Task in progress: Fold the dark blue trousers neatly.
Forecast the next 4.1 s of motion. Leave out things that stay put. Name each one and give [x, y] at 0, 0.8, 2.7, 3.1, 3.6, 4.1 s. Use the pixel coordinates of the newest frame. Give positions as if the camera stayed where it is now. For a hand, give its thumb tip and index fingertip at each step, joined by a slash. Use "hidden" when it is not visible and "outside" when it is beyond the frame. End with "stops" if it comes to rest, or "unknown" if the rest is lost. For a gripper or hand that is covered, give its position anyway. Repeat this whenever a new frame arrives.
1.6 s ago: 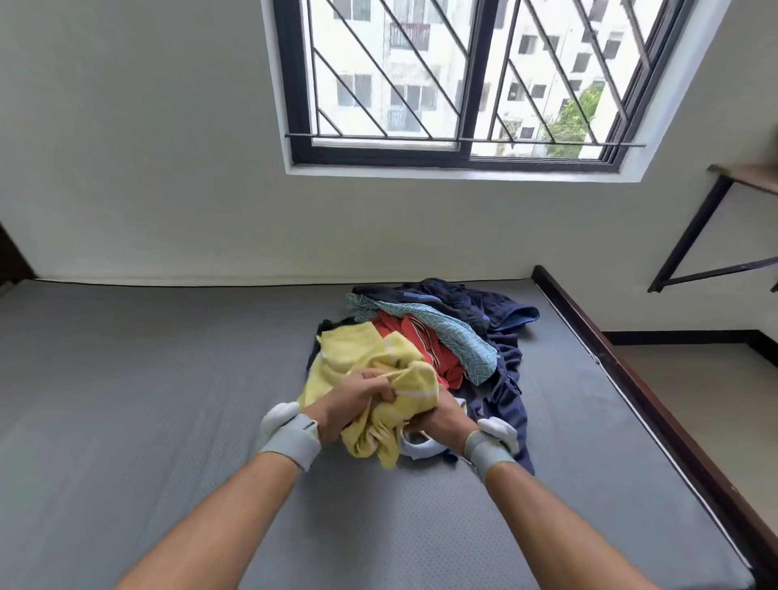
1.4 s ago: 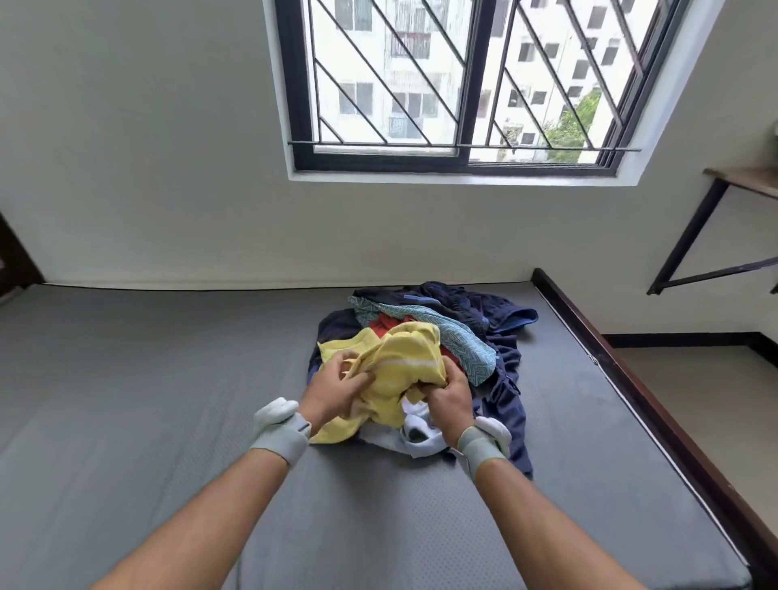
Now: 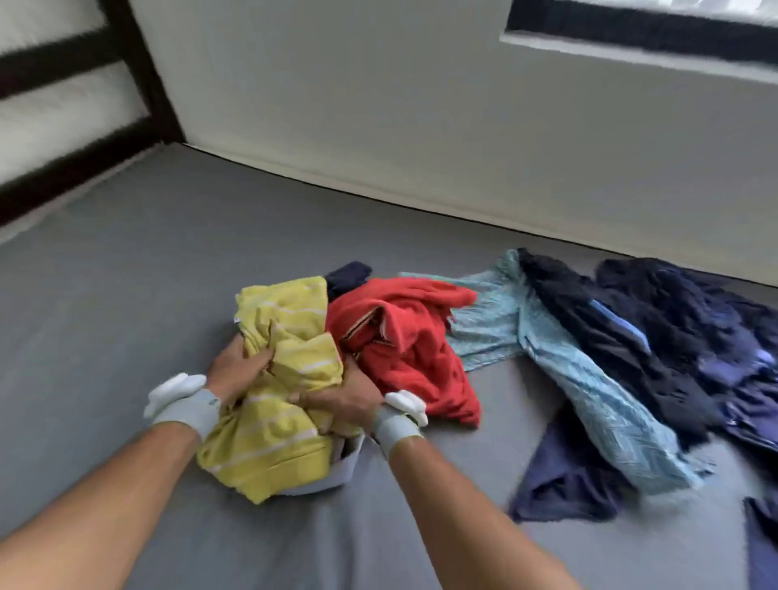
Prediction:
dark blue trousers: [723, 353] [723, 353] [723, 353] [730, 360] [758, 368] outside
yellow striped shirt: [280, 389] [316, 422] [215, 436] stops
light blue patterned garment: [559, 359] [448, 324] [252, 327] stops
red garment: [407, 341] [407, 280] [407, 280] [362, 348] [330, 360] [330, 360]
black shorts with blue trim: [620, 341] [633, 351] [420, 314] stops
blue and grey shirt: [326, 474] [325, 318] hidden [286, 452] stops
left hand: [285, 347]/[266, 340] [375, 391]/[331, 353] [359, 345]/[358, 303] [373, 391]/[373, 389] [495, 415]/[463, 412] outside
right hand: [293, 402]/[331, 355] [358, 366]/[364, 355] [523, 419]/[551, 379] [521, 487]/[502, 473] [501, 505]/[516, 505] [702, 453]/[671, 447]

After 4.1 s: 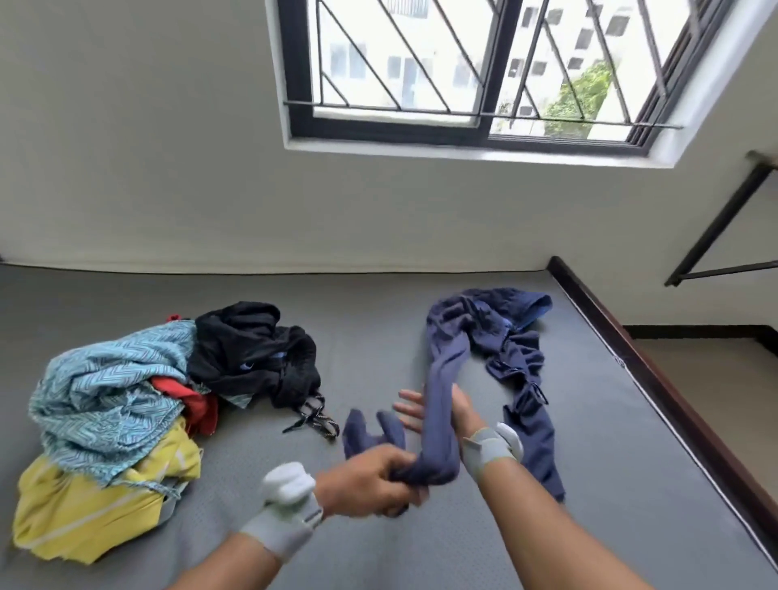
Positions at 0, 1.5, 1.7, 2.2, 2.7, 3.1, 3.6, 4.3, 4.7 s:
dark blue trousers: [486, 341] [477, 491] [471, 502] outside outside outside [437, 569] [437, 543] [393, 550]
left hand: [419, 498]/[412, 497] [432, 475]/[437, 461] [409, 496]/[417, 486] [419, 535]/[415, 463] [388, 475]/[413, 492] [332, 456]/[357, 475] [324, 393]/[343, 375] [386, 256]/[401, 263] [326, 200]/[336, 183]
right hand: [433, 380]/[417, 382] [468, 476]/[485, 424] [482, 461]/[479, 423] [435, 480]/[408, 473] [447, 474]/[417, 432] [417, 438]/[396, 407] [460, 384]/[457, 378] [427, 417]/[448, 386] [393, 441]/[412, 446]

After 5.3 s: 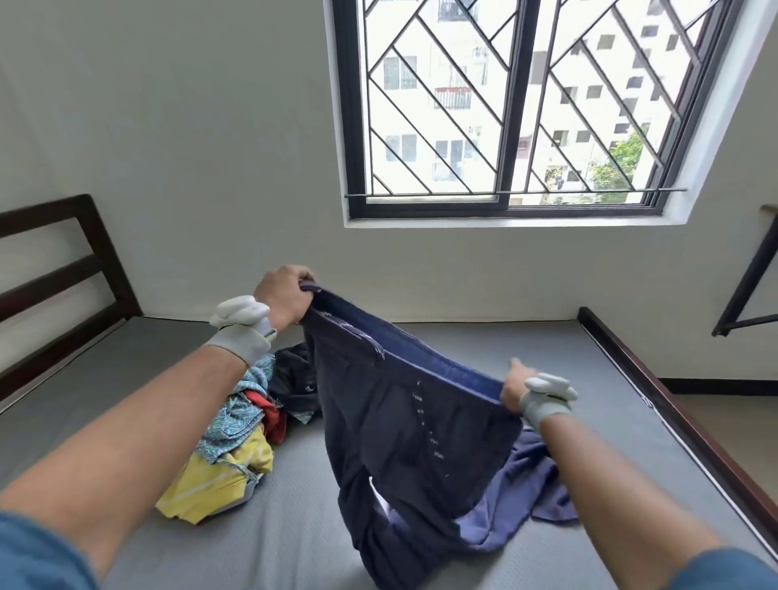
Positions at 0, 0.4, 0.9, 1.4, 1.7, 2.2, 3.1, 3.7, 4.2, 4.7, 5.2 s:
dark blue trousers: [413, 450] [435, 418] [439, 406] [433, 410] [428, 421] [397, 413] [392, 419] [395, 416] [394, 425] [399, 429] [406, 431]
left hand: [301, 293]/[312, 289] [297, 319]/[309, 317] [301, 289]/[319, 286] [418, 259]/[429, 234] [414, 250]/[422, 259] [367, 264]/[382, 265] [358, 264]/[367, 269] [347, 265]/[354, 274] [330, 282]/[334, 288] [332, 293]/[343, 296] [328, 320]/[341, 320]
right hand: [513, 380]/[513, 374] [569, 307]/[558, 306] [616, 289]/[606, 270] [449, 234]/[448, 227] [423, 234]/[437, 221] [437, 349]/[439, 335] [423, 364]/[420, 371] [437, 355]/[445, 342] [450, 344]/[416, 307] [453, 342]/[448, 358] [433, 343]/[442, 332]

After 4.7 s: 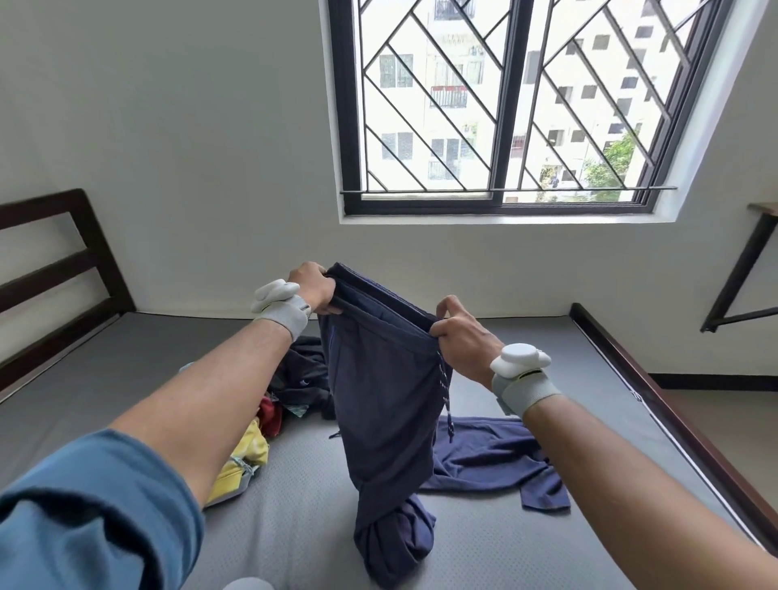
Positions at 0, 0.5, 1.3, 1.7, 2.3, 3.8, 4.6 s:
dark blue trousers: [391, 420] [398, 421] [400, 428] [394, 412] [390, 386] [465, 447] [408, 462]
left hand: [327, 287]/[337, 289] [323, 313]/[335, 313] [413, 335]/[399, 323] [387, 303]/[377, 288] [332, 285]/[323, 266] [356, 456]/[326, 466] [285, 472]/[267, 462]
right hand: [445, 335]/[440, 350] [426, 335]/[434, 324] [413, 328]/[424, 312] [419, 436]/[416, 433] [449, 361]/[426, 370] [458, 489]/[475, 474] [410, 523]/[419, 481]

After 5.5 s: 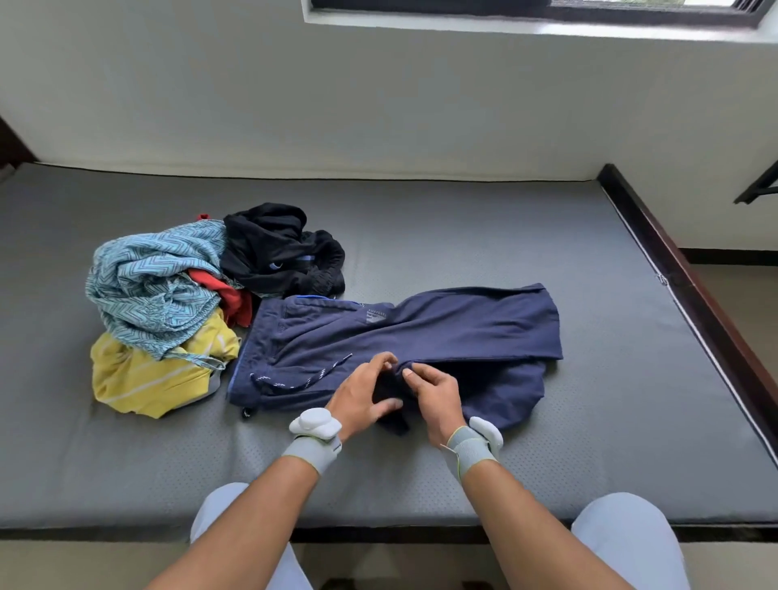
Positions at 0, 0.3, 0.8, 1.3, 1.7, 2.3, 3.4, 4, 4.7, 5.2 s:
dark blue trousers: [401, 353] [400, 355] [400, 354] [406, 359] [415, 354] [417, 356] [374, 366] [377, 373] [412, 379] [471, 382]
left hand: [395, 395]/[393, 365] [376, 348]/[389, 334] [359, 404]/[369, 396] [387, 444]/[392, 427] [511, 356]/[498, 338] [494, 347]/[497, 335] [399, 370]/[384, 349] [303, 343]/[300, 350] [503, 317]/[516, 308] [624, 348]/[649, 314]
right hand: [399, 376]/[397, 372] [405, 379]/[404, 390] [469, 338]/[470, 350] [512, 325]/[511, 323] [536, 326]/[519, 322] [547, 327]/[516, 321] [407, 412]/[393, 398] [488, 395]/[488, 392] [496, 382]/[491, 350] [671, 328]/[647, 317]

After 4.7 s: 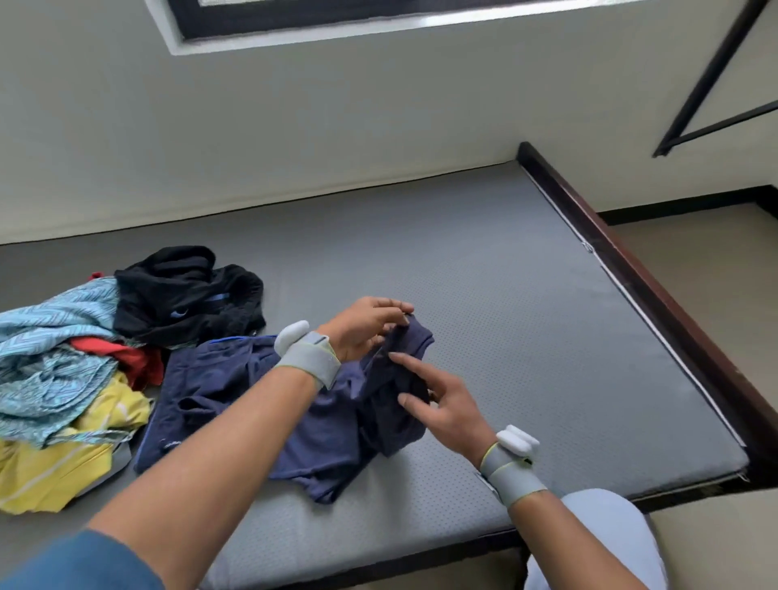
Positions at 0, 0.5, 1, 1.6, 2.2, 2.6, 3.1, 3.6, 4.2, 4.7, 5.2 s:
dark blue trousers: [310, 414] [380, 400] [433, 394] [447, 383] [440, 384] [413, 364] [383, 372] [350, 395] [295, 423] [304, 426] [295, 413]
left hand: [404, 325]/[414, 313] [532, 332]/[555, 291] [543, 322]/[550, 324] [605, 318]/[603, 327] [526, 325]/[528, 291] [531, 381]/[529, 377] [463, 376]/[453, 357] [195, 426]/[147, 433] [121, 450]/[99, 457] [159, 417]/[155, 416] [385, 369]/[382, 329]
right hand: [402, 397]/[391, 364] [576, 301]/[558, 293] [601, 329]/[635, 316] [633, 331]/[639, 319] [587, 320]/[590, 293] [581, 347]/[602, 339] [545, 366]/[564, 337] [265, 435]/[270, 386] [191, 435]/[214, 418] [215, 441]/[232, 431] [384, 310]/[382, 317]

